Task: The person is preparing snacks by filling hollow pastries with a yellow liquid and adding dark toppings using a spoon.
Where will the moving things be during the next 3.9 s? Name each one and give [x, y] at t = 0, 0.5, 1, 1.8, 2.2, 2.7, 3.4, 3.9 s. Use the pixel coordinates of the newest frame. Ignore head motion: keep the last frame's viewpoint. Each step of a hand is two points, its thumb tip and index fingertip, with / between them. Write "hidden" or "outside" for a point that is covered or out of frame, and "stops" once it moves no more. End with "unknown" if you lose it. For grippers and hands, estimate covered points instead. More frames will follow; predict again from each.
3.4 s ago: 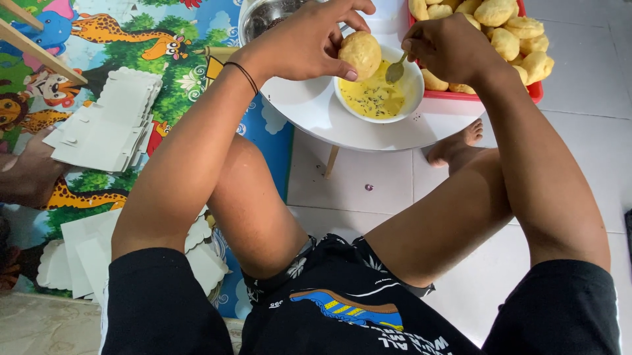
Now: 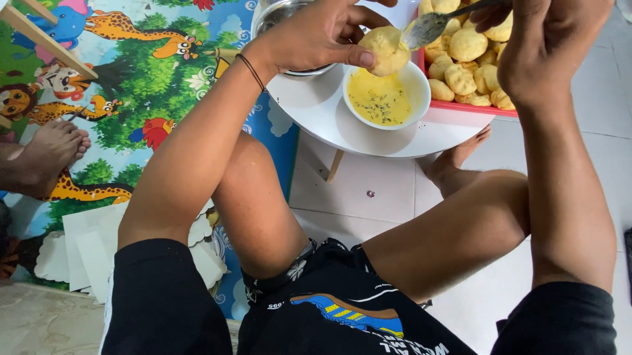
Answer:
round golden pastry: [384, 50] [384, 42] [384, 21] [386, 12] [392, 11] stops
metal spoon: [442, 21] hidden hidden [485, 6] [460, 15] [460, 15] [450, 13] [448, 12]
left hand: [373, 70]/[390, 9] [377, 62]/[387, 24] [374, 46]/[373, 19] [373, 26]/[370, 14] [372, 19]/[370, 14] [375, 16]/[369, 17] [372, 18]/[371, 12] [369, 14]/[375, 10]

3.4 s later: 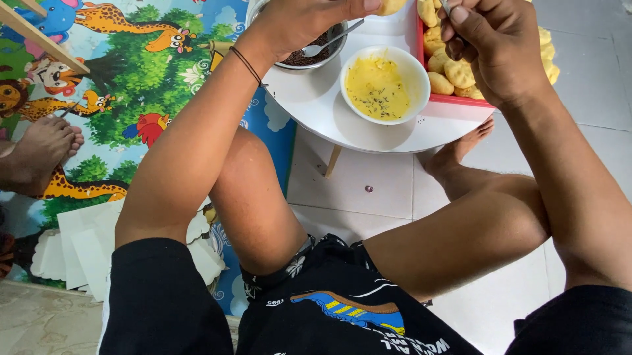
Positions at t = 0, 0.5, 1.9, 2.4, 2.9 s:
round golden pastry: [389, 6] [388, 5] [386, 11] [387, 12] [376, 11]
left hand: [368, 12]/[367, 6] [364, 8]/[371, 4] [378, 15]/[360, 7] [376, 13]/[360, 5] [370, 18]/[354, 8]
right hand: [454, 11]/[447, 14] [452, 11]/[444, 15] [479, 5]/[471, 16] [451, 9]/[446, 18] [443, 0]/[435, 8]

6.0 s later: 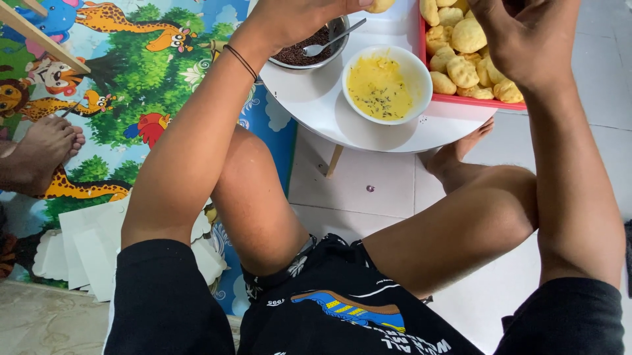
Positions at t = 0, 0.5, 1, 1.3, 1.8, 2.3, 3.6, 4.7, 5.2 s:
round golden pastry: hidden [379, 6] [378, 6] [377, 6] [375, 7] [371, 10] [368, 10] [370, 15] [370, 18]
metal spoon: hidden hidden hidden hidden hidden hidden [410, 5] [426, 2] [422, 10]
right hand: outside/[489, 13] outside/[474, 11] outside outside/[475, 14] outside/[468, 1] outside/[464, 11] [453, 8]/[457, 2] [460, 6]/[468, 3] [464, 12]/[470, 18]

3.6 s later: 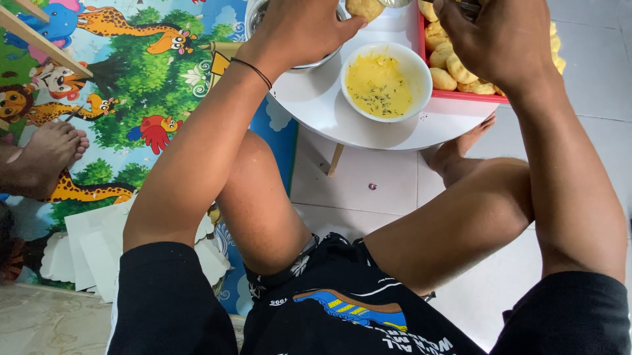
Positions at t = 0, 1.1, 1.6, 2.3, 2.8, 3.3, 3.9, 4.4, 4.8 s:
round golden pastry: [364, 8] [366, 13] [367, 16] [370, 18] [372, 20] [379, 19] [385, 18] stops
metal spoon: [407, 2] outside [419, 6] [427, 3] outside [409, 2] hidden hidden hidden
left hand: [359, 19]/[340, 6] [352, 33]/outside [353, 35]/[353, 4] [354, 41]/[353, 7] [355, 43]/[354, 4] [362, 43]/[354, 15] [369, 38]/[364, 8] [369, 37]/[361, 12] [369, 37]/[360, 13]
right hand: [450, 3]/outside [457, 1]/outside [461, 8]/[468, 13] [469, 4]/[476, 10] outside [479, 5]/outside outside/[488, 1] outside/[472, 2] outside/[480, 4]

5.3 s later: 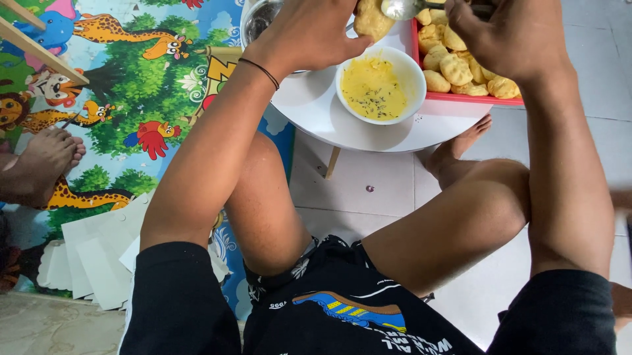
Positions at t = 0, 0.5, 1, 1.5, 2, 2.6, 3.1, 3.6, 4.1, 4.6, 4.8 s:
round golden pastry: [374, 18] [376, 16] [374, 15] [368, 21] [381, 12] [388, 3] [382, 23] [374, 14] stops
metal spoon: [420, 6] [424, 5] [425, 2] [419, 12] [440, 5] [444, 0] [433, 18] [430, 6] stops
left hand: [363, 38]/[353, 16] [364, 39]/[357, 14] [362, 36]/[358, 11] [353, 47]/outside [363, 53]/outside [369, 31]/outside [362, 52]/outside [357, 44]/outside [358, 41]/outside [362, 39]/outside [359, 40]/outside
right hand: [461, 3]/[465, 9] [464, 2]/outside [466, 1]/outside [454, 11]/[456, 8] [471, 15]/[472, 10] [475, 2]/outside [467, 12]/[469, 8] [463, 5]/outside [457, 7]/[461, 5] [459, 5]/[462, 3] [458, 6]/[461, 8]

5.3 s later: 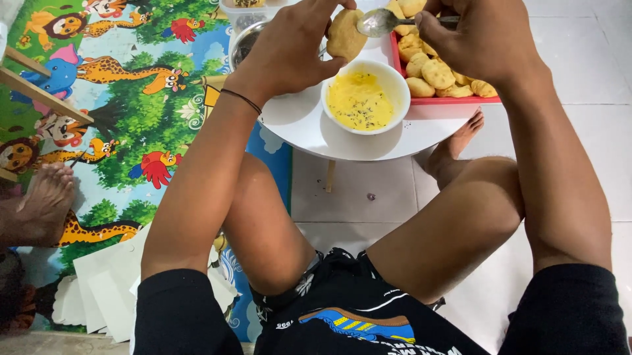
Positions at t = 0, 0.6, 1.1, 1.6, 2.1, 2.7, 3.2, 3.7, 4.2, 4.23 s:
round golden pastry: [347, 35] [345, 43] [346, 38] [343, 39] [342, 42] [344, 43] [349, 36] [356, 20] stops
metal spoon: [397, 23] [393, 32] [399, 25] [397, 26] [403, 35] [415, 70] [424, 80] [413, 78] [420, 77] [420, 77]
left hand: [338, 59]/[348, 9] [338, 64]/[353, 2] [336, 62]/[350, 8] [332, 67]/[347, 5] [329, 65]/outside [327, 65]/[348, 11] [333, 57]/outside [337, 48]/outside [337, 46]/outside [338, 46]/outside
right hand: [428, 19]/[431, 15] [426, 24]/[428, 21] [428, 23]/[431, 22] [425, 24]/[429, 24] [433, 34]/[434, 31] [441, 61]/[449, 66] [448, 75]/[451, 74] [438, 73]/[443, 75] [443, 72]/[447, 74] [443, 72]/[447, 74]

